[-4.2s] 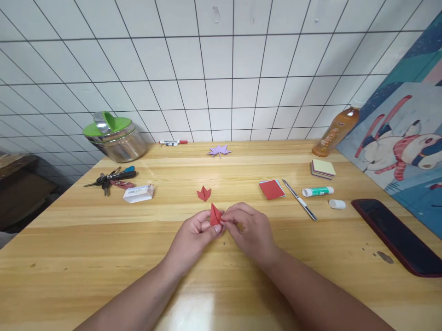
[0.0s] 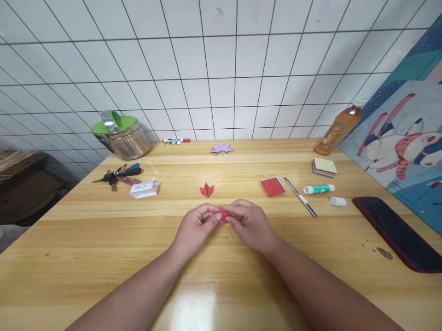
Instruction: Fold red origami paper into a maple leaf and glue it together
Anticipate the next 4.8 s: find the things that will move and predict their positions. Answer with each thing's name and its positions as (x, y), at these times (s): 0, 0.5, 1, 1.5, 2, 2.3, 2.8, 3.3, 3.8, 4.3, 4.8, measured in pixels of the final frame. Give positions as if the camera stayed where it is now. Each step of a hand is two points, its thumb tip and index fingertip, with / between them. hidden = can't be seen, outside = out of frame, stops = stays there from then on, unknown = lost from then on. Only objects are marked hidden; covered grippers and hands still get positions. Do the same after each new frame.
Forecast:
left hand: (224, 215)/(222, 215) (226, 217)/(224, 218) (229, 220)/(226, 221) (228, 221)/(227, 223) (224, 216)/(222, 217) (225, 214)/(223, 216) (224, 217)/(223, 214) (225, 215)/(219, 215) (224, 215)/(221, 215) (223, 214)/(219, 212) (227, 220)/(222, 216)
right hand: (228, 216)/(218, 208) (228, 215)/(219, 210) (230, 211)/(228, 209) (228, 218)/(222, 207) (229, 215)/(224, 205) (231, 215)/(223, 213) (236, 216)/(222, 215) (230, 218)/(223, 218) (232, 213)/(227, 202) (230, 215)/(224, 213) (229, 216)/(222, 212)

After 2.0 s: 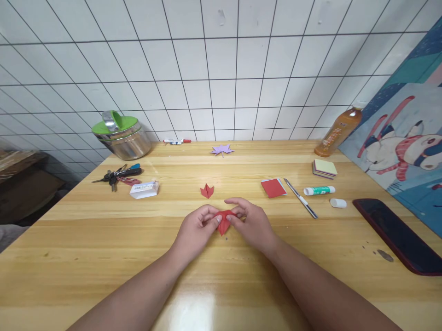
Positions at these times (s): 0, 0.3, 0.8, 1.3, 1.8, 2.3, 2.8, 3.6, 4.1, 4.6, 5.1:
right hand: (230, 216)/(225, 206) (231, 216)/(223, 214) (236, 217)/(222, 216) (231, 219)/(223, 219) (233, 214)/(227, 203) (231, 216)/(225, 214) (230, 217)/(223, 213) (232, 218)/(226, 219) (231, 214)/(228, 216) (228, 216)/(225, 207) (230, 214)/(226, 213)

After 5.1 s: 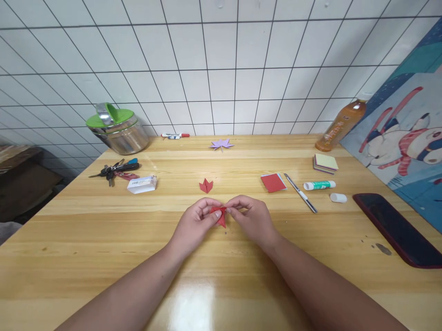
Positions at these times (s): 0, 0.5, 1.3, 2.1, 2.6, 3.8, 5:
left hand: (225, 211)/(222, 207) (225, 214)/(219, 213) (223, 213)/(217, 212) (223, 212)/(223, 213) (221, 208)/(227, 221) (230, 218)/(231, 216) (230, 217)/(232, 215)

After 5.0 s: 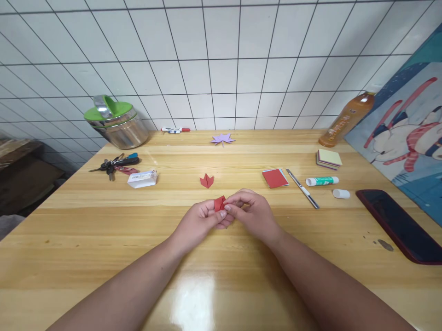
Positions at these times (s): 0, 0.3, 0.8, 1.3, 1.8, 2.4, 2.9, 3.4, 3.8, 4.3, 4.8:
left hand: (231, 212)/(233, 210) (229, 209)/(232, 207) (228, 208)/(232, 207) (228, 207)/(234, 207) (223, 201)/(230, 209) (225, 204)/(232, 211) (227, 207)/(233, 211) (231, 212)/(233, 215) (230, 213)/(235, 213) (228, 209)/(232, 214) (228, 209)/(228, 210)

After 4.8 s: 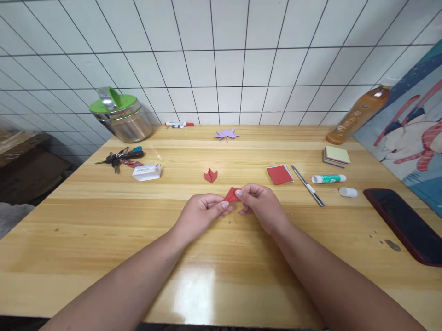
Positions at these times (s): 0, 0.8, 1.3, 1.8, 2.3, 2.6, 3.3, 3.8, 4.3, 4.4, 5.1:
folded red origami paper: (232, 195) (225, 200) (225, 197) (225, 202) (228, 197) (229, 199) (230, 195) (225, 194) (224, 196) stops
left hand: (232, 203)/(232, 205) (232, 204)/(230, 208) (232, 203)/(233, 198) (233, 210)/(230, 220) (232, 203)/(232, 210) (232, 205)/(230, 215) (232, 200)/(230, 211) (226, 196)/(231, 198) (235, 206)/(235, 202) (235, 208)/(236, 203) (232, 204)/(229, 207)
right hand: (234, 193)/(238, 197) (228, 197)/(234, 205) (232, 193)/(237, 201) (229, 203)/(234, 210) (231, 195)/(237, 205) (230, 195)/(234, 205) (229, 197)/(235, 206) (233, 205)/(224, 193) (233, 200)/(229, 201) (233, 200)/(229, 202) (230, 199)/(228, 194)

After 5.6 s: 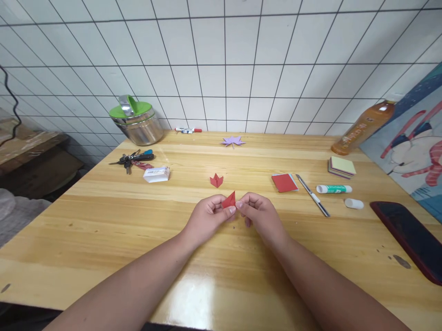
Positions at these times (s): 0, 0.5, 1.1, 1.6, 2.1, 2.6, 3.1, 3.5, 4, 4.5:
folded red origami paper: (229, 200) (229, 203) (233, 207) (235, 206) (230, 210) (231, 210) (236, 212) (233, 210) (235, 217) (235, 208)
right hand: (237, 202)/(238, 207) (237, 212)/(228, 206) (238, 206)/(232, 198) (240, 202)/(238, 206) (237, 204)/(238, 210) (235, 206)/(234, 206) (242, 201)/(241, 209) (238, 205)/(236, 200) (239, 205)/(237, 210) (240, 200)/(238, 202)

